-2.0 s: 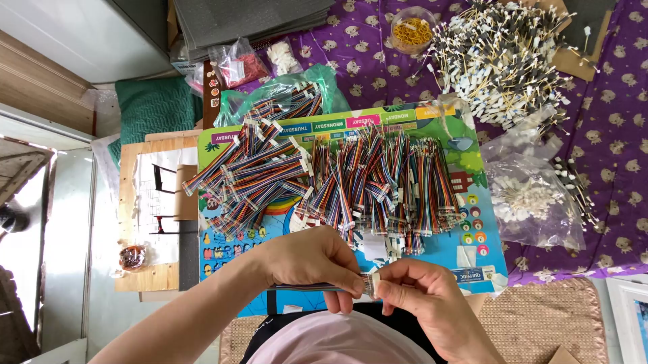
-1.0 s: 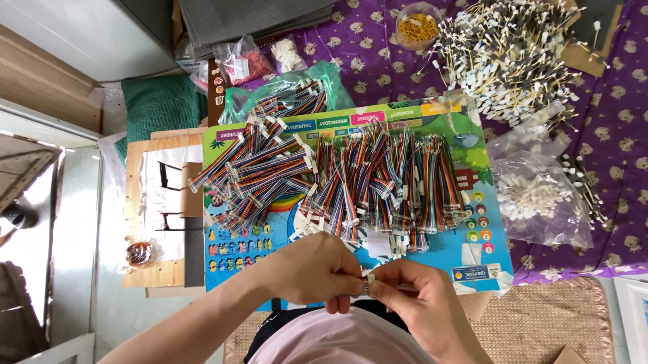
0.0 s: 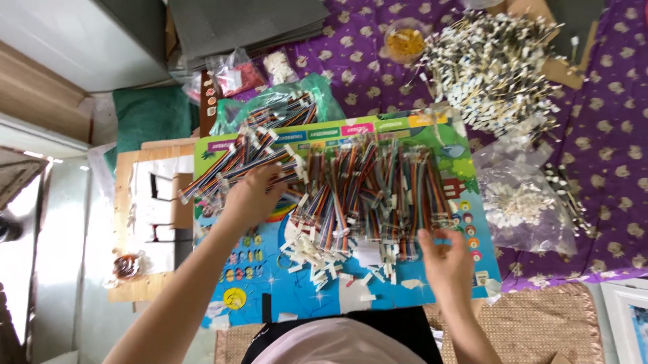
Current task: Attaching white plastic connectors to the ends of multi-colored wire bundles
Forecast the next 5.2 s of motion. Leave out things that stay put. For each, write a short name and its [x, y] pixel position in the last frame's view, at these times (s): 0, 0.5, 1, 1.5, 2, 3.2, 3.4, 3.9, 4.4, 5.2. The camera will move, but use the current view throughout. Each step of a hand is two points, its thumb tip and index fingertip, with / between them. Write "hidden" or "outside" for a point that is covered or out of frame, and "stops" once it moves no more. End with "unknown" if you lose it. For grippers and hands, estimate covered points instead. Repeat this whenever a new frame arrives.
multi-colored wire bundle: [271, 183] [262, 195] stops
multi-colored wire bundle: hidden [384, 211] [357, 244] [348, 255] [344, 300] [327, 297] [332, 310] [321, 317] [315, 309] [312, 303]
white plastic connector: [300, 177] [290, 191] stops
white plastic connector: hidden hidden hidden hidden hidden [386, 265] [374, 284] [381, 295] [382, 294] [374, 288]
left hand: [285, 183]/[279, 168] [391, 261]/[404, 264] [368, 230]/[342, 251] [354, 218]/[364, 231] [378, 273]/[385, 277] [366, 276]/[370, 286] [374, 306]/[378, 314] [369, 315]/[366, 324] [369, 305]/[367, 316] [363, 298]/[354, 310]
right hand: [422, 232]/[432, 235] [398, 267]/[392, 272] [374, 288]/[378, 306] [379, 298]/[371, 311] [388, 242]/[367, 251] [396, 275]/[394, 224] [380, 299]/[369, 279] [387, 295]/[377, 289] [389, 292]/[380, 285] [374, 288]/[371, 287]

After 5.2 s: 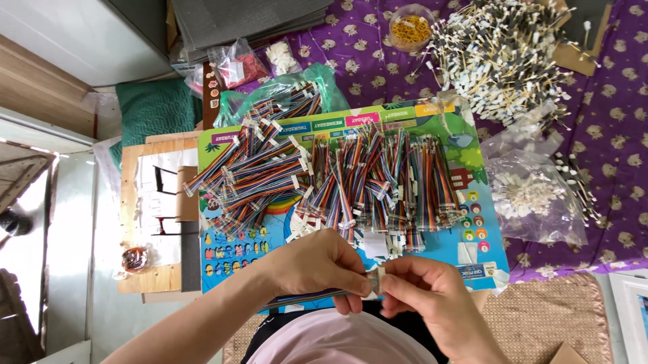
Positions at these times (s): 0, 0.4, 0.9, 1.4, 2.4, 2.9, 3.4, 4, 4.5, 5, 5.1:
multi-colored wire bundle: [319, 294] [325, 289] [329, 274] [321, 271] hidden hidden hidden hidden hidden hidden hidden
small white paper label: [375, 244] [375, 244] [375, 244] [375, 244] [375, 244] [331, 240] [278, 253] [253, 250] stops
white plastic connector: [381, 279] [381, 279] [378, 270] [369, 267] hidden hidden hidden hidden hidden hidden hidden
left hand: [371, 290]/[362, 302] [370, 288]/[362, 306] [364, 275]/[352, 291] [355, 264]/[353, 276] [351, 257]/[350, 239] [339, 244]/[341, 244] [278, 253]/[277, 247] [240, 258]/[245, 264] stops
right hand: [381, 280]/[378, 278] [383, 281]/[380, 276] [379, 272]/[377, 267] [375, 268]/[371, 258] [359, 269]/[382, 241] [357, 272]/[378, 238] [358, 268]/[368, 245] [362, 253]/[365, 241] [362, 250]/[371, 249] [355, 250]/[364, 247] [356, 249]/[364, 245]

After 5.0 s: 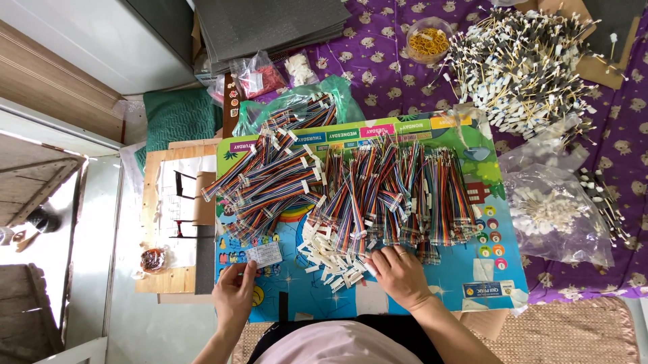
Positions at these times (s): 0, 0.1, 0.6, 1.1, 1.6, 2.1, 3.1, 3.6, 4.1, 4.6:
multi-colored wire bundle: hidden hidden hidden hidden hidden hidden hidden [277, 251] [353, 245] [345, 243]
small white paper label: [264, 255] [264, 255] [245, 246] stops
handful of white plastic connectors: hidden hidden [386, 265] [390, 282] [410, 279] [456, 278] [374, 264] [381, 276] [389, 291] [403, 299]
left hand: [254, 263]/[256, 270] [252, 263]/[256, 271] [256, 267]/[243, 252] [386, 294]/[384, 244] [384, 280]/[377, 241] [387, 274]/[386, 266] [313, 277]/[320, 269] [276, 280]/[279, 279] [360, 245]/[348, 262] [351, 203]/[364, 201]
right hand: [366, 260]/[375, 258] [367, 259]/[375, 256] [369, 254]/[372, 251] [381, 246]/[388, 267] [404, 254]/[392, 245] [449, 244]/[442, 250] [357, 235]/[356, 243] [274, 290]/[285, 307] [353, 288]/[361, 311] [368, 299]/[356, 292]

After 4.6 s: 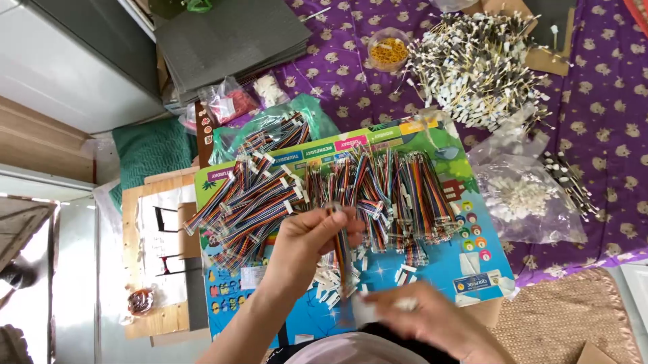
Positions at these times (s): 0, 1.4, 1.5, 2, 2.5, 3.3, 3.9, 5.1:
multi-colored wire bundle: [342, 258] [332, 312] [333, 318] [336, 323] [321, 319] [322, 327] [308, 316] [303, 313]
handful of white plastic connectors: [405, 303] [402, 304] [405, 306] [392, 296] [387, 290] [389, 299] [409, 301] [403, 294]
left hand: [343, 218]/[355, 214] [367, 282]/[372, 289] [368, 283]/[373, 292] [374, 301]/[380, 310] [360, 299]/[363, 309] [365, 314]/[369, 322] [355, 311]/[358, 320] [354, 314]/[348, 325]
right hand: [372, 309]/[359, 303] [374, 262]/[379, 285] [375, 263]/[382, 285] [386, 272]/[352, 264] [377, 270]/[356, 261] [367, 288]/[357, 279] [375, 299]/[368, 295] [371, 301]/[368, 298]

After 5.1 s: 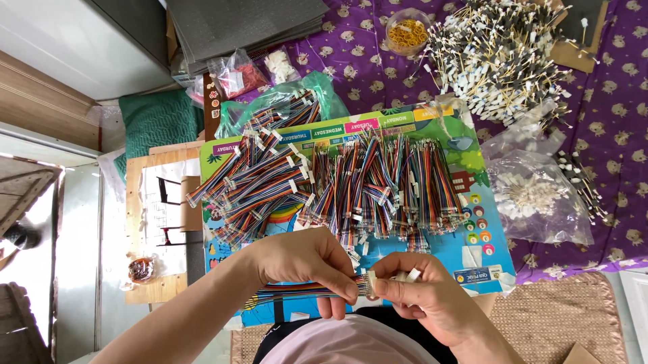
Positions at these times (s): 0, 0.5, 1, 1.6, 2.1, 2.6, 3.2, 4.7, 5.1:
multi-colored wire bundle: [306, 291] [308, 291] [310, 293] [313, 294] [318, 278] [273, 183] hidden hidden hidden
multi-colored wire bundle: hidden hidden hidden hidden hidden hidden [403, 195] [350, 286] [349, 290]
handful of white plastic connectors: [407, 280] [407, 279] [406, 282] [401, 289] [403, 278] [409, 289] [416, 303] [416, 281] [414, 287]
white plastic connector: [372, 284] [369, 287] [369, 288] [368, 288] [369, 270] [307, 178] hidden hidden hidden
left hand: [358, 296]/[351, 306] [356, 294]/[350, 302] [360, 295]/[354, 303] [358, 295]/[348, 313] [358, 270]/[344, 283] [316, 186]/[315, 162] [396, 238]/[386, 250] [388, 259]/[390, 269] [388, 263]/[391, 269]
right hand: [374, 285]/[371, 281] [369, 289]/[371, 286] [367, 291]/[370, 290] [365, 290]/[365, 293] [371, 273]/[369, 267] [445, 226]/[443, 237] [403, 261]/[372, 271] [393, 241]/[378, 244] [394, 243]/[386, 253]

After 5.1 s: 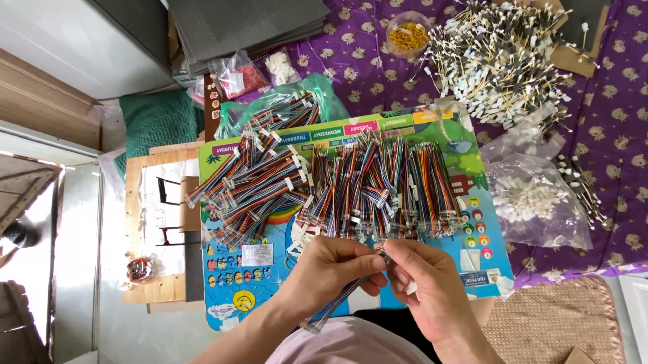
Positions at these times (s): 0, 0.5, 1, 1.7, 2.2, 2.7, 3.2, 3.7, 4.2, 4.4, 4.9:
multi-colored wire bundle: [344, 291] [339, 301] [333, 294] [309, 288] [308, 286] [309, 281] [306, 283] [305, 282] [309, 286] [312, 285] [323, 276]
handful of white plastic connectors: [409, 288] [405, 283] [392, 292] [403, 299] [411, 300] [416, 302] [415, 302] [413, 295] [412, 279] stops
left hand: [383, 264]/[386, 270] [379, 293]/[377, 305] [370, 281]/[374, 291] [360, 287]/[358, 296] [362, 288]/[354, 297] [361, 285]/[352, 295] [359, 287]/[350, 300] [358, 287]/[348, 297] [362, 285]/[351, 295] [363, 286]/[354, 296] [361, 276]/[348, 296]
right hand: [389, 244]/[382, 254] [391, 255]/[383, 250] [375, 260]/[363, 259] [382, 277]/[373, 275] [385, 281]/[377, 276] [385, 281]/[380, 276] [382, 283]/[375, 278] [379, 284]/[374, 281] [373, 280]/[375, 277] [368, 286]/[367, 280] [372, 281]/[373, 273]

